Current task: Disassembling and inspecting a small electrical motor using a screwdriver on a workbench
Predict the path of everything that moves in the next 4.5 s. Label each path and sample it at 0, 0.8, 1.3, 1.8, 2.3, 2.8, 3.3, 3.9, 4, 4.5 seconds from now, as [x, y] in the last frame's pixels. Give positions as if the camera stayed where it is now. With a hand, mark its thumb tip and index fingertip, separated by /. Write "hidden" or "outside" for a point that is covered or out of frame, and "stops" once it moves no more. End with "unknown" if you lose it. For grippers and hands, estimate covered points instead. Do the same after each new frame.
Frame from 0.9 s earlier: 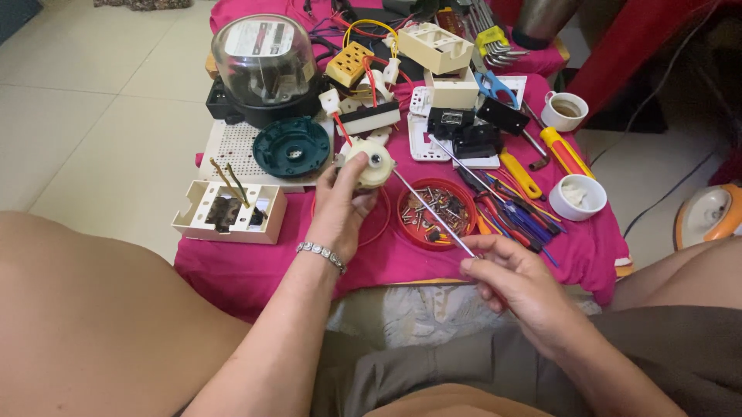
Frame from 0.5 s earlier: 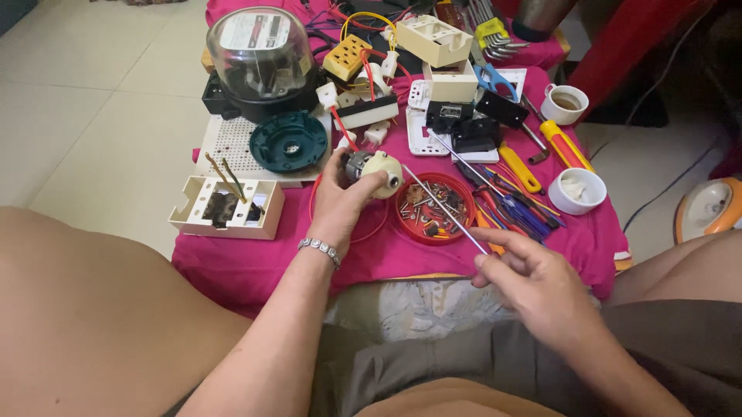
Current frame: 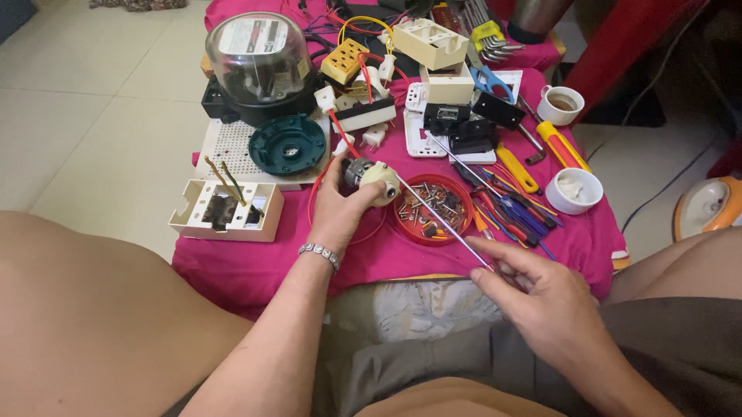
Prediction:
long red-handled screwdriver: [473, 251] [467, 250] [470, 247] [467, 252] [469, 255] [464, 261] [461, 266] stops
right hand: [476, 274]/[469, 243] [470, 273]/[462, 242] [478, 275]/[467, 238] [472, 276]/[465, 242] [483, 256]/[468, 257] [481, 272]/[469, 266] [479, 270]/[458, 275] [481, 261]/[473, 287] [468, 270]/[469, 277] [479, 261]/[465, 283]

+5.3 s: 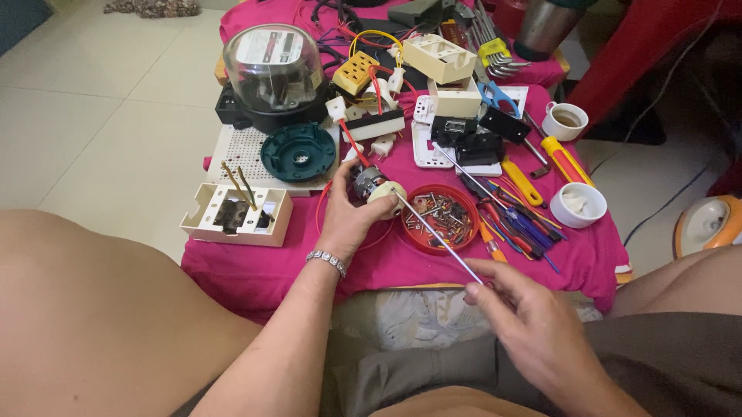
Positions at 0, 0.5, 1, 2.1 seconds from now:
left hand: [394, 200]/[361, 161] [394, 200]/[361, 162] [394, 198]/[360, 161] [378, 164]/[367, 156]
right hand: [472, 289]/[463, 265] [462, 296]/[465, 281] [484, 274]/[469, 284] [456, 280]/[447, 269]

